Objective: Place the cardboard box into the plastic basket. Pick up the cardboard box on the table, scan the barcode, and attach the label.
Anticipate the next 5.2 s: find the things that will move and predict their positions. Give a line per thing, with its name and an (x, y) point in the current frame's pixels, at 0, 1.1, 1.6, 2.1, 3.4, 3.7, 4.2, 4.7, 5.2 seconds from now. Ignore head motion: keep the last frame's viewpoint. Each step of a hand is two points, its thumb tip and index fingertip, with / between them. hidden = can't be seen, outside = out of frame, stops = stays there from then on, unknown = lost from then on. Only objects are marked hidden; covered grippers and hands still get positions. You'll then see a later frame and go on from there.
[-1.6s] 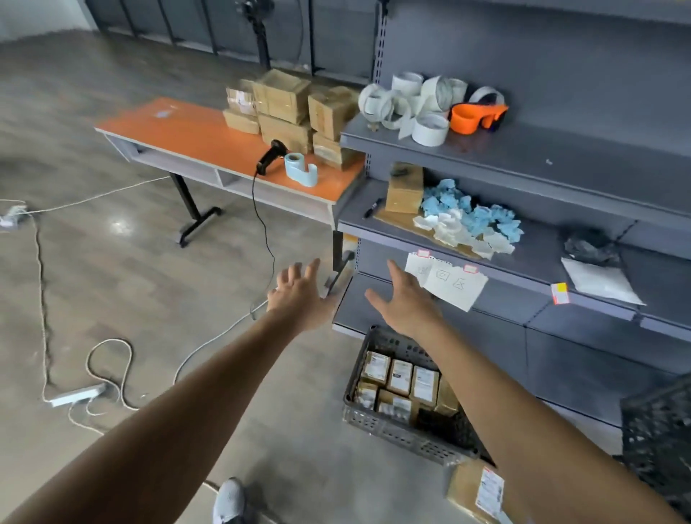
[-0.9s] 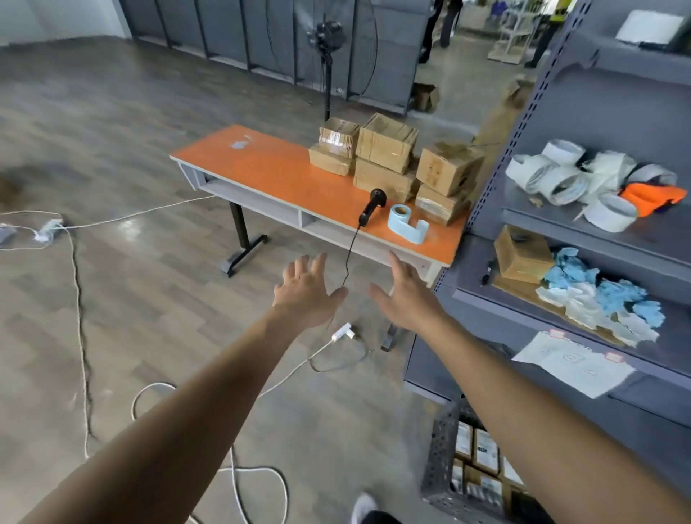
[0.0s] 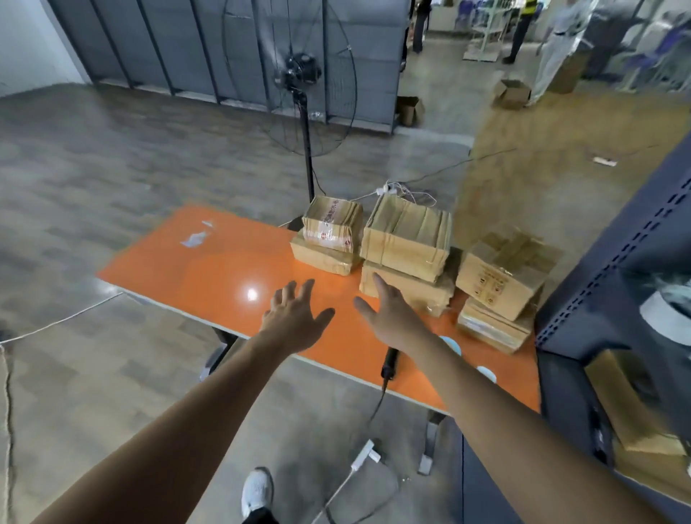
small cardboard box with red-printed tape: (331, 223) (324, 218) (302, 233) (317, 272) (340, 293) (346, 298) (353, 310) (352, 306) (345, 304)
black barcode scanner: (390, 362) (390, 362) (390, 362) (390, 362) (390, 362) (390, 362) (398, 335) (398, 346) (376, 291)
left hand: (332, 307)/(308, 275) (309, 213)/(310, 215) (289, 212)/(289, 222) (294, 262)/(296, 254) (317, 289)/(327, 267) (324, 293)/(324, 275) (339, 315)/(334, 282) (346, 322)/(337, 281) (329, 305)/(329, 262)
right hand: (354, 294)/(374, 269) (331, 217)/(351, 221) (312, 241)/(331, 232) (339, 260)/(353, 267) (345, 296)/(387, 283) (353, 308)/(376, 308) (381, 312)/(392, 319) (389, 331)/(399, 337) (368, 281)/(367, 291)

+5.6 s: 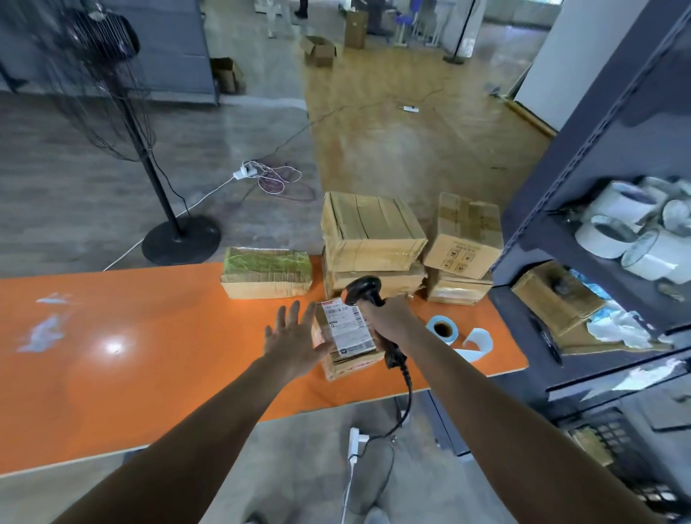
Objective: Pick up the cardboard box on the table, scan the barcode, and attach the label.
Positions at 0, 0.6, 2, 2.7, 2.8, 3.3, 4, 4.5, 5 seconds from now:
black barcode scanner: (376, 313) (372, 315) (401, 347) stops
light blue label roll: (442, 331) (442, 331) (449, 330) (416, 322) (412, 313) (385, 297) (375, 294) (380, 294) (398, 300)
left hand: (335, 340)/(311, 298) (329, 341)/(306, 302) (401, 331)/(375, 299) (401, 326)/(382, 309) (403, 318)/(378, 302) (385, 309)/(372, 273) (371, 304)/(365, 267) (376, 302)/(369, 261) (385, 278)/(387, 284)
right hand: (360, 305)/(371, 322) (356, 307)/(363, 325) (415, 318)/(417, 314) (425, 316)/(430, 307) (422, 311)/(430, 303) (405, 294)/(405, 274) (394, 287)/(394, 284) (400, 284)/(400, 284) (423, 278)/(416, 272)

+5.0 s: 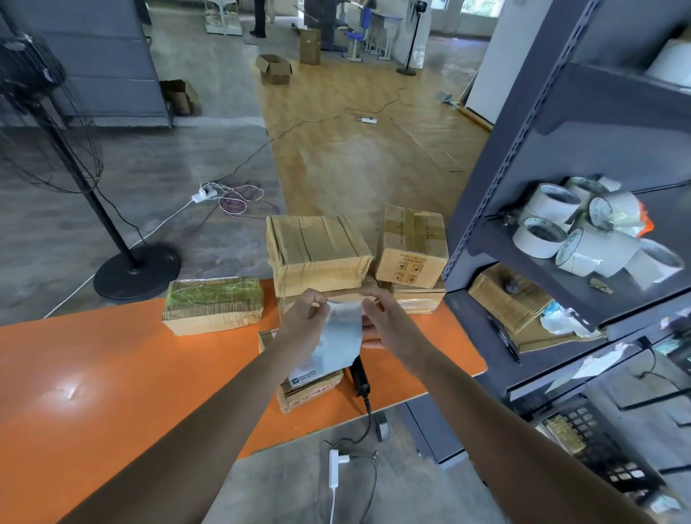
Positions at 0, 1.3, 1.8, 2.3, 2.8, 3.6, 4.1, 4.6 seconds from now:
small cardboard box with red-printed tape: (307, 380) (307, 380) (307, 380) (307, 380) (307, 380) (307, 380) (307, 380) (297, 355)
light blue label roll: (343, 322) (395, 344) (401, 344) stops
small white label: (344, 313) (370, 336) (345, 340) (310, 355) (301, 375) (300, 372) (302, 372) (305, 368)
left hand: (326, 302)/(328, 308) (353, 332)/(354, 332) (325, 339)/(333, 339) (289, 360)/(298, 359) (285, 377)/(270, 369) (283, 374)/(269, 370) (287, 362)/(271, 373) (285, 361)/(270, 355)
right hand: (363, 299)/(356, 293) (392, 346)/(397, 338) (365, 327)/(367, 338) (321, 340)/(323, 346) (313, 360)/(318, 370) (308, 357)/(316, 356) (303, 354)/(320, 348) (324, 342)/(332, 345)

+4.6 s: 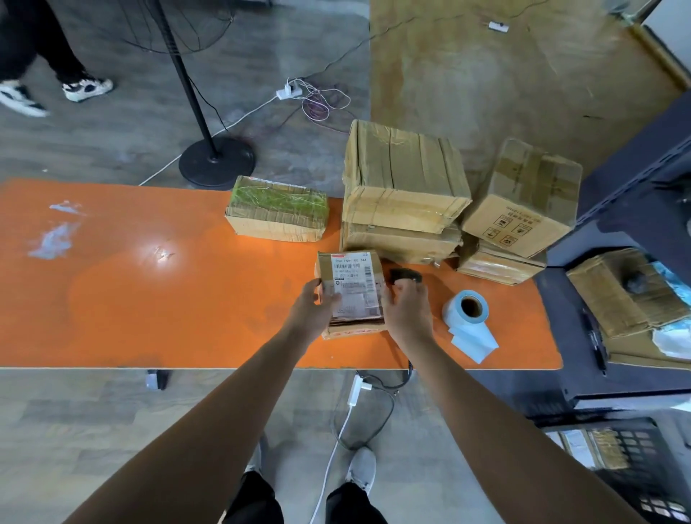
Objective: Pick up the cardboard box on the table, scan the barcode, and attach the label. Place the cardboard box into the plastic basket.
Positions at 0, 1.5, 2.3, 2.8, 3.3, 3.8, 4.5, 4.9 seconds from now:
small cardboard box with red-printed tape: (352, 292) outside outside outside outside outside (635, 506) (616, 501)
small white label: (355, 305) outside outside outside outside outside (643, 510) (623, 502)
left hand: (337, 292)/(322, 280) outside outside outside outside outside (627, 490)/(595, 477) (612, 498)/(582, 478)
right hand: (383, 284)/(390, 290) outside outside outside outside outside (631, 497)/(616, 479) (613, 489)/(600, 472)

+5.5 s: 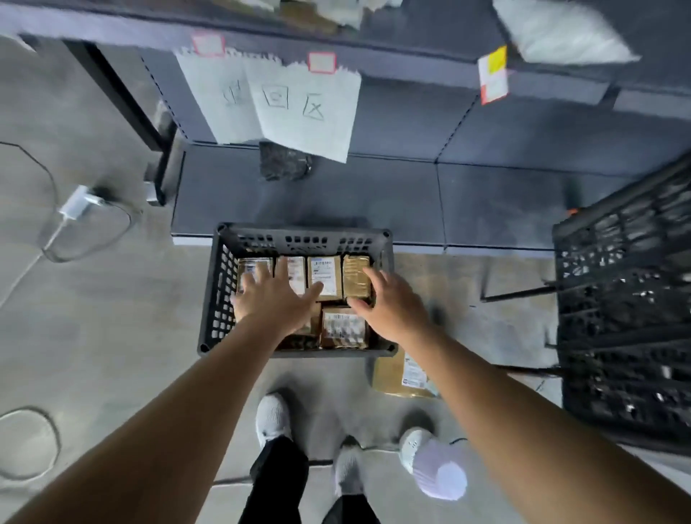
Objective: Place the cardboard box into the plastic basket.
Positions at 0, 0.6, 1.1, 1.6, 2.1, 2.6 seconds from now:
right hand: (347, 294)/(366, 263) outside unknown

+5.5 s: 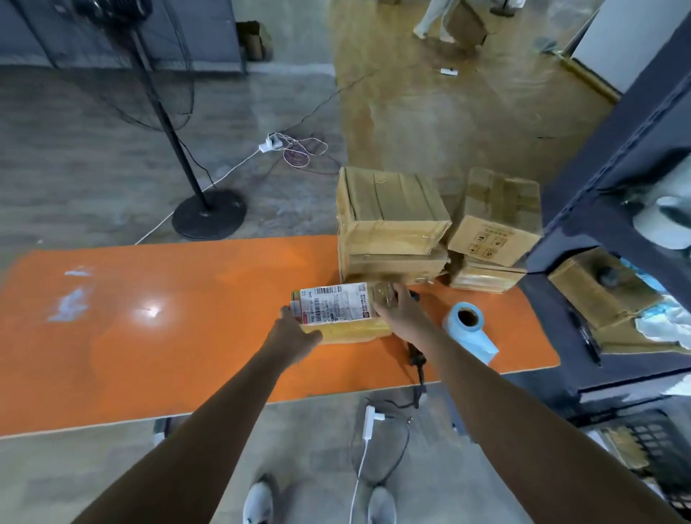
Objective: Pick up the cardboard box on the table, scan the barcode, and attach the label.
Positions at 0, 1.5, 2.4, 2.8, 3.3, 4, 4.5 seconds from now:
black barcode scanner: (416, 348) (370, 315) (369, 311) (417, 306) (424, 316) (430, 321) (430, 321)
light blue label roll: (464, 322) (464, 322) (464, 322) (464, 322) (464, 322) (476, 318) (446, 319)
left hand: (318, 333)/(296, 315) (327, 348)/(296, 300) (341, 341)/(310, 296) (374, 329)/(342, 286) (397, 322)/(362, 283) (440, 330)/(403, 294) (440, 328)/(408, 314)
right hand: (373, 300)/(389, 285) (359, 301)/(358, 317) (358, 298)/(355, 308) (404, 299)/(403, 308) (409, 321)/(412, 323) (448, 310)/(448, 303) (454, 310)/(457, 295)

